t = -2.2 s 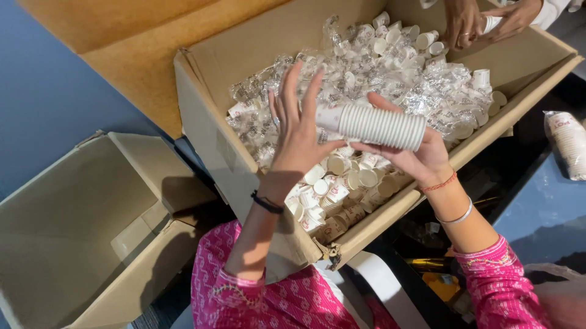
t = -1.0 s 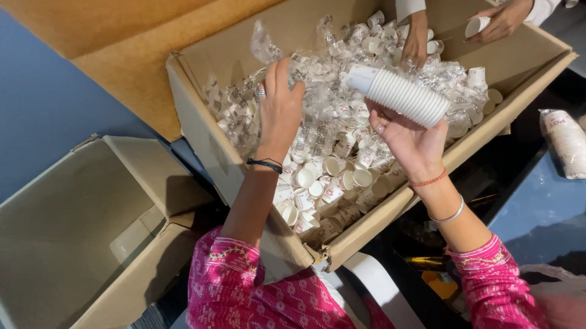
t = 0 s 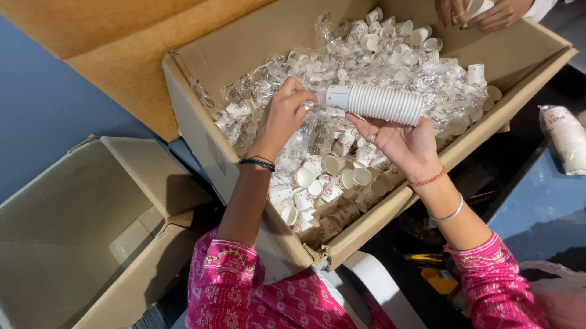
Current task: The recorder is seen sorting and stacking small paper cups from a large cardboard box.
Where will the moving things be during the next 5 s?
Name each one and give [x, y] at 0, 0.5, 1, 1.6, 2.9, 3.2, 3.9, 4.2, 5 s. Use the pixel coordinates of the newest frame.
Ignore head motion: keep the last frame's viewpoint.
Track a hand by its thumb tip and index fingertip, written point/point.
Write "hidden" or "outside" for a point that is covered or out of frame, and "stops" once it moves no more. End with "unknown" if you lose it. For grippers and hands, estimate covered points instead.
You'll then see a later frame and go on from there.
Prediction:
long stack of paper cups: [375, 103] [371, 105] [365, 107] [361, 112] [358, 122] [356, 118] [359, 136] [355, 158] [347, 211]
clear plastic sleeve: [309, 126] [316, 122] [318, 121] [317, 125] [314, 123] [313, 121] [326, 115] [317, 131] [302, 176]
left hand: [304, 107]/[313, 100] [307, 116]/[314, 109] [310, 106]/[319, 91] [315, 104]/[319, 80] [313, 96]/[318, 96] [314, 93]/[319, 91] [325, 132]/[329, 118] [316, 156]/[315, 151] [322, 212]/[323, 207]
right hand: [404, 101]/[373, 92] [399, 103]/[369, 96] [392, 105]/[362, 100] [385, 116]/[358, 103] [376, 134]/[357, 114] [372, 133]/[356, 111] [375, 140]/[368, 127] [377, 173]/[361, 150] [366, 214]/[365, 192]

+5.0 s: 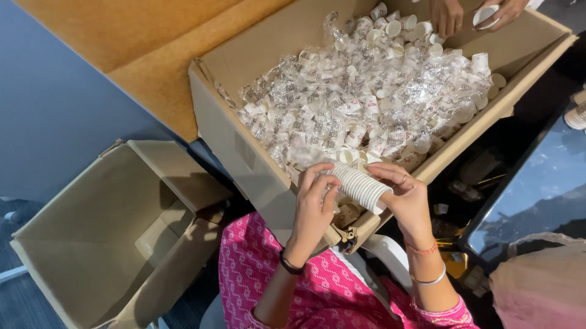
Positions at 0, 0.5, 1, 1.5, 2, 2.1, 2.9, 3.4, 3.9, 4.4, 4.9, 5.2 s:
long stack of paper cups: [357, 186] [353, 187] [346, 176] [350, 178] [350, 172] [349, 173] [352, 175] [347, 178] [354, 181] [334, 165] [336, 179] [337, 180]
clear plastic sleeve: [313, 157] [329, 157] [333, 148] [337, 155] [343, 175] [344, 176] [346, 180] [341, 180] [348, 179] [330, 161] [336, 179] [337, 182]
left hand: [334, 188]/[335, 183] [334, 181]/[332, 173] [327, 183]/[327, 179] [330, 185]/[327, 180] [327, 179]/[325, 172] [327, 180]/[326, 174] [333, 176]/[331, 171] [330, 176]/[329, 171] [345, 177]/[345, 173] [353, 183]/[354, 178] [325, 162]/[322, 158] [325, 157]/[322, 155]
right hand: [375, 190]/[372, 170] [360, 197]/[352, 164] [376, 177]/[360, 161] [368, 170]/[367, 169] [377, 171]/[366, 168] [368, 173]/[361, 173] [375, 170]/[373, 176] [351, 186]/[349, 176] [363, 179]/[363, 177] [354, 187]/[362, 179] [346, 192]/[342, 182] [347, 192]/[342, 184]

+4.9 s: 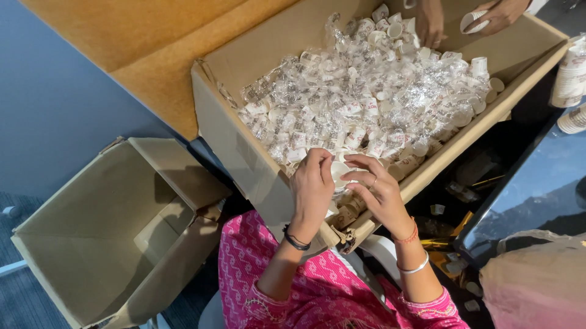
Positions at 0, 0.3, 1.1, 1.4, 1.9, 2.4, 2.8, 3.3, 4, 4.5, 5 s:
long stack of paper cups: [339, 175] [340, 177] [340, 184] [342, 180] [351, 178] [350, 191] [355, 168] [389, 176] [568, 210] [543, 216] [543, 216]
clear plastic sleeve: [339, 175] [340, 179] [340, 184] [342, 180] [349, 178] [350, 189] [355, 168] [389, 176] [568, 210] [543, 216] [543, 216]
left hand: [328, 158]/[326, 155] [329, 154]/[325, 152] [337, 161]/[338, 157] [328, 157]/[327, 151] [336, 159]/[335, 154] [361, 215]/[355, 173] [346, 196]/[337, 162] [345, 191]/[352, 176] [344, 176]/[336, 152] [325, 171]/[315, 151] [330, 164]/[318, 146]
right hand: [349, 189]/[345, 179] [349, 189]/[345, 181] [354, 180]/[353, 175] [383, 164]/[392, 163] [347, 192]/[361, 181] [354, 205]/[360, 191] [389, 167]/[397, 154] [400, 178]/[418, 152] [538, 204]/[557, 210] [349, 164]/[344, 154] [337, 184]/[343, 180]

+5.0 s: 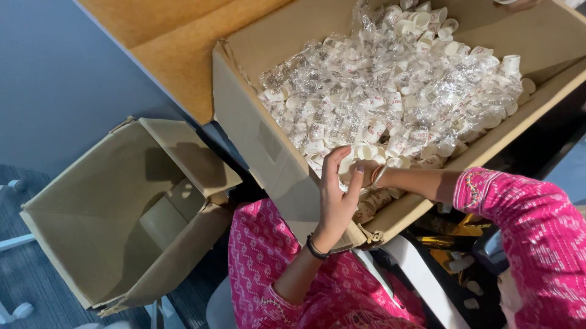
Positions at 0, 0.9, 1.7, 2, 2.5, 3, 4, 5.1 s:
short stack of paper cups: hidden [374, 142] [396, 154] [383, 165] [392, 170] [384, 183] [382, 185] [378, 186]
left hand: [359, 169]/[346, 149] [361, 173]/[357, 155] [369, 181]/[359, 144] [366, 185]/[355, 159] [375, 192]/[356, 162] [373, 202]/[367, 150] [371, 204]/[367, 170] [375, 208]/[369, 159]
right hand: [353, 183]/[358, 180] [375, 158]/[385, 151] [407, 173]/[399, 133] [398, 178]/[390, 152] [409, 186]/[405, 157] [400, 198]/[397, 169] [397, 201]/[400, 173] [391, 205]/[392, 173]

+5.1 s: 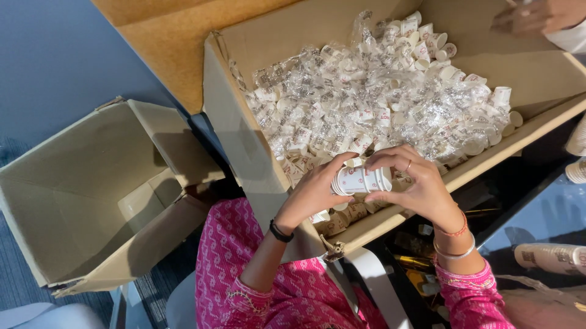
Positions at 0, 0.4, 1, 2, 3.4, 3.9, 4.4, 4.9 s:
short stack of paper cups: [359, 180] [360, 176] [355, 179] [338, 162] [340, 168] [346, 171] [344, 177] [348, 179]
few nested printed paper cups: hidden hidden hidden hidden [381, 178] [374, 190] [384, 174] [388, 168]
left hand: [354, 202]/[354, 154] [354, 201]/[351, 154] [350, 200]/[350, 154] [353, 181]/[340, 140] [348, 186]/[340, 144] [344, 192]/[348, 150] [349, 197]/[352, 159] [348, 200]/[352, 159]
right hand: [368, 198]/[373, 167] [376, 195]/[381, 159] [368, 204]/[373, 163] [356, 153]/[349, 145] [378, 175]/[368, 164] [397, 187]/[364, 169] [394, 162]/[393, 157] [405, 152]/[406, 147]

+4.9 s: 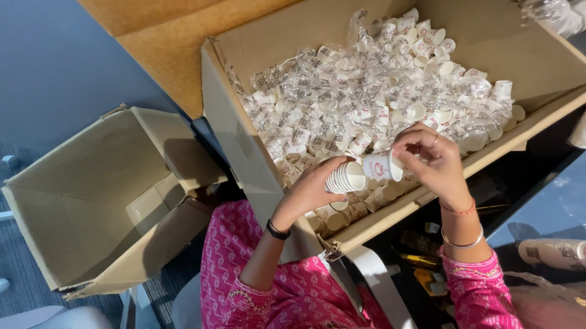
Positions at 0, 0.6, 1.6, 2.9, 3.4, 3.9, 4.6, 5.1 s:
short stack of paper cups: [345, 178] [329, 157] [327, 151] [343, 167] [345, 167] [346, 165] [325, 149] [324, 148]
few nested printed paper cups: hidden hidden hidden [386, 157] [384, 161] [371, 162] hidden hidden
left hand: [346, 199]/[349, 158] [338, 172]/[329, 134] [338, 165]/[327, 132] [340, 183]/[341, 147] [342, 184]/[346, 149] [345, 182]/[345, 147] [338, 161]/[320, 131] [340, 160]/[323, 134]
right hand: [400, 150]/[400, 145] [363, 130]/[361, 114] [322, 170]/[319, 163] [403, 147]/[402, 142] [394, 150]/[393, 146] [377, 149]/[374, 142] [326, 201]/[313, 180] [322, 194]/[311, 179]

